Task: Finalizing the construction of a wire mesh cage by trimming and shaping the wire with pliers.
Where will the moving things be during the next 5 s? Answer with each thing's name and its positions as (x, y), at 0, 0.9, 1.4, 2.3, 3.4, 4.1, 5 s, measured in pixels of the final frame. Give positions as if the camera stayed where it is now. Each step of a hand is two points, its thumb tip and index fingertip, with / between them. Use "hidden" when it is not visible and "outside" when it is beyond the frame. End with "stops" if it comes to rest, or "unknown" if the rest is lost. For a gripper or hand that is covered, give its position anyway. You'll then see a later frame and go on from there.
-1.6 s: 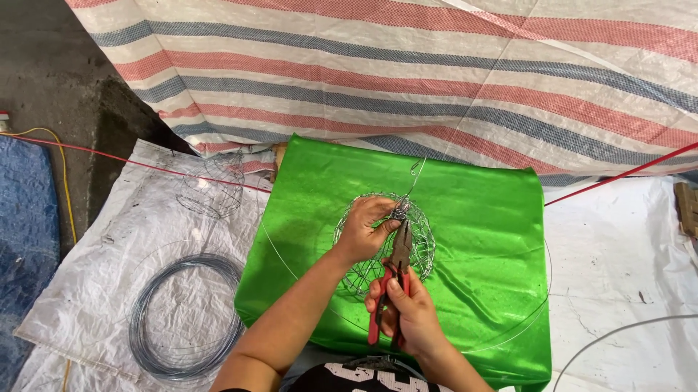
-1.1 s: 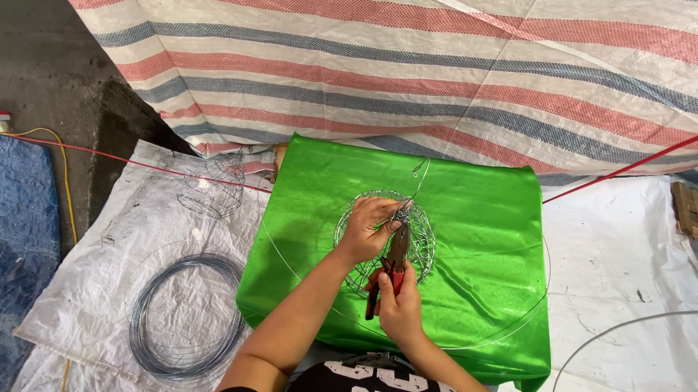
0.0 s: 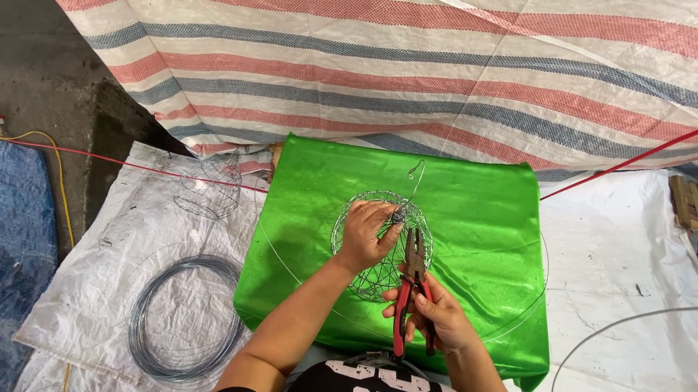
wire mesh cage with hook: (382, 244) (382, 249) (387, 222) (376, 203) (380, 199) (385, 204) (384, 204)
red-handled pliers: (414, 283) (429, 292) (465, 299) (468, 293) (460, 270) (457, 254) (447, 253)
left hand: (401, 225)/(398, 209) (410, 198)/(407, 194) (403, 121)/(406, 123) (407, 100)/(409, 75) (403, 112)/(403, 85) (386, 175)/(368, 136) (368, 232)/(332, 209)
right hand: (417, 297)/(402, 266) (425, 297)/(413, 268) (440, 293)/(432, 263) (451, 286)/(445, 258) (463, 263)/(457, 254) (459, 249)/(460, 243) (448, 258)/(463, 249)

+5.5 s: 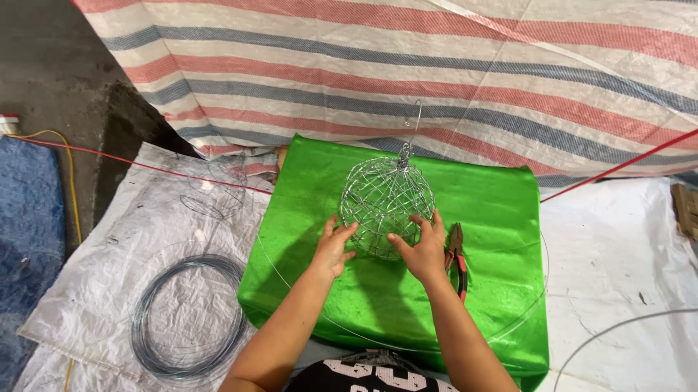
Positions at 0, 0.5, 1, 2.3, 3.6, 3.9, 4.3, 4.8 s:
wire mesh cage with hook: (387, 207) (421, 210) (425, 229) (453, 243) (439, 243) (441, 244) (451, 250) (452, 251)
left hand: (357, 221)/(333, 217) (345, 200)/(368, 194) (401, 260)/(366, 224) (445, 266)/(399, 215) (428, 271)/(381, 212) (427, 265)/(384, 213) (441, 283)/(391, 218) (447, 283)/(396, 216)
right hand: (388, 237)/(412, 218) (482, 226)/(455, 237) (473, 231)/(421, 221) (475, 233)/(429, 217) (481, 236)/(432, 217) (480, 239)/(435, 218) (487, 243)/(441, 217) (482, 239)/(436, 215)

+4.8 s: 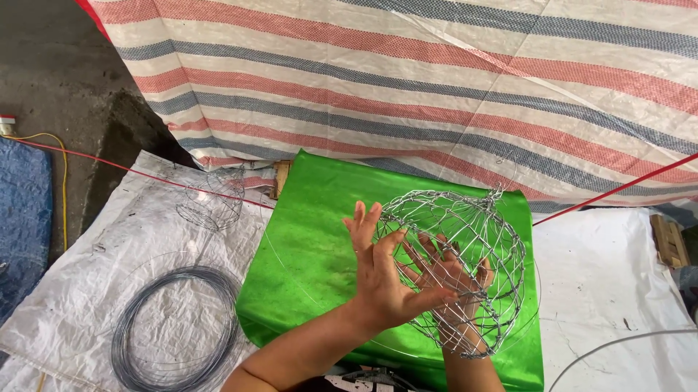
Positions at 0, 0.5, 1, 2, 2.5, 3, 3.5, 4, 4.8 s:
wire mesh cage with hook: (453, 267) (449, 263) (452, 266) (487, 258) (473, 256) (461, 264) (483, 244) (458, 229) (439, 204)
left hand: (454, 297)/(405, 231) (457, 284)/(433, 228) (472, 303)/(459, 240) (448, 282)/(400, 205) (426, 246)/(411, 188) (425, 230)/(435, 213) (421, 259)/(401, 168) (406, 266)/(379, 209) (401, 266)/(361, 210)
right hand: (478, 256)/(434, 232) (490, 270)/(452, 250) (492, 269)/(455, 251) (497, 242)/(450, 230) (484, 242)/(433, 230) (472, 245)/(420, 242) (493, 237)/(437, 231) (500, 231)/(439, 222) (487, 272)/(507, 256)

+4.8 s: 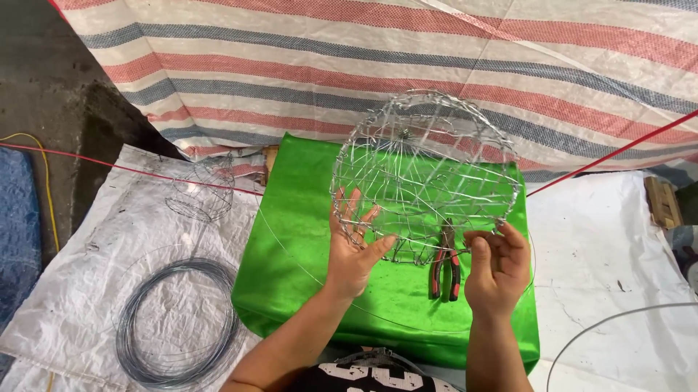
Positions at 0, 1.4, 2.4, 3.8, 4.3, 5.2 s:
wire mesh cage with hook: (425, 177) (414, 163) (419, 158) (419, 163) (432, 168) (421, 160)
left hand: (390, 244)/(346, 190) (369, 225)/(337, 185) (382, 247)/(332, 208) (384, 250)/(334, 208) (394, 254)/(346, 216) (366, 239)/(332, 208)
right hand: (478, 244)/(497, 226) (469, 247)/(486, 212) (463, 239)/(461, 241) (452, 256)/(447, 243) (462, 249)/(462, 253) (473, 250)/(448, 242)

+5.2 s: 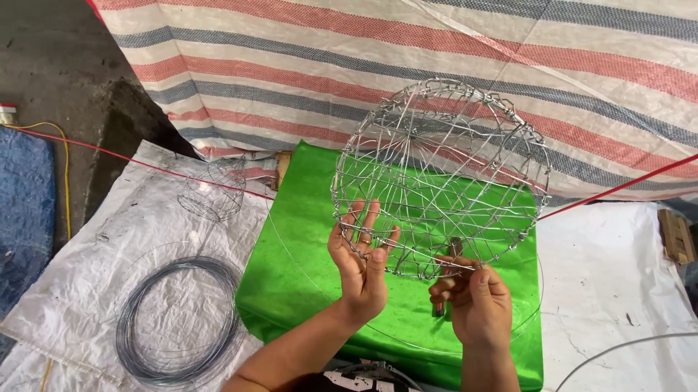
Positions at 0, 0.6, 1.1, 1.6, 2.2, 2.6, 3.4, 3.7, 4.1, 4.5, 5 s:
wire mesh cage with hook: (441, 179) (461, 188) (458, 186) (451, 206) (408, 232) (426, 229) (422, 238) (423, 239) (421, 238) (437, 226) (449, 220)
left hand: (382, 250)/(352, 217) (396, 263)/(357, 230) (396, 261)/(362, 222) (391, 262)/(361, 219) (368, 224)/(364, 171) (328, 224)/(347, 176) (385, 273)/(388, 196) (397, 286)/(389, 191) (402, 251)/(401, 174) (371, 236)/(348, 204) (397, 254)/(408, 268)
right hand: (485, 271)/(460, 261) (485, 274)/(470, 273) (524, 270)/(506, 253) (496, 246)/(498, 243) (459, 276)/(475, 274) (535, 307)/(489, 298) (452, 287)/(480, 216) (448, 277)/(480, 214) (478, 253)/(474, 219) (504, 254)/(473, 222) (509, 264)/(500, 218)

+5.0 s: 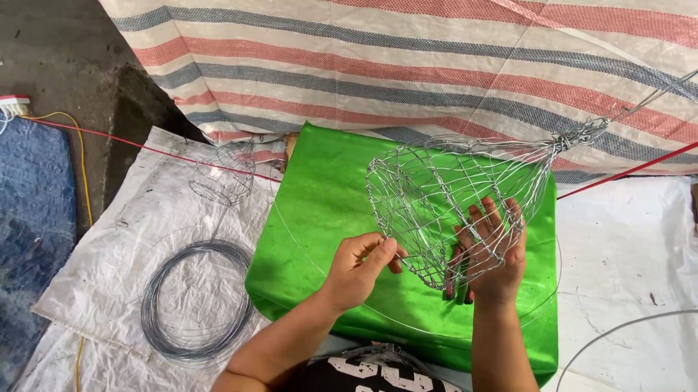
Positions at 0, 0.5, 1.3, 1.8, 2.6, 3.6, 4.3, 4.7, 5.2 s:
wire mesh cage with hook: (453, 205) (462, 203) (446, 203) (441, 197) (444, 205) (420, 191) (405, 188) (403, 188) (399, 183)
left hand: (395, 243)/(407, 257) (411, 274)/(423, 262) (410, 265)/(426, 258) (407, 254)/(420, 249) (367, 235)/(375, 224) (361, 221)/(377, 191) (354, 209)/(370, 194) (353, 209)/(368, 195) (348, 207)/(363, 193)
right hand: (518, 250)/(512, 200) (539, 257)/(520, 197) (521, 239)/(491, 197) (524, 244)/(483, 190) (507, 227)/(509, 181) (450, 249)/(478, 223) (489, 239)/(517, 223) (446, 260)/(477, 242) (439, 264)/(473, 248)

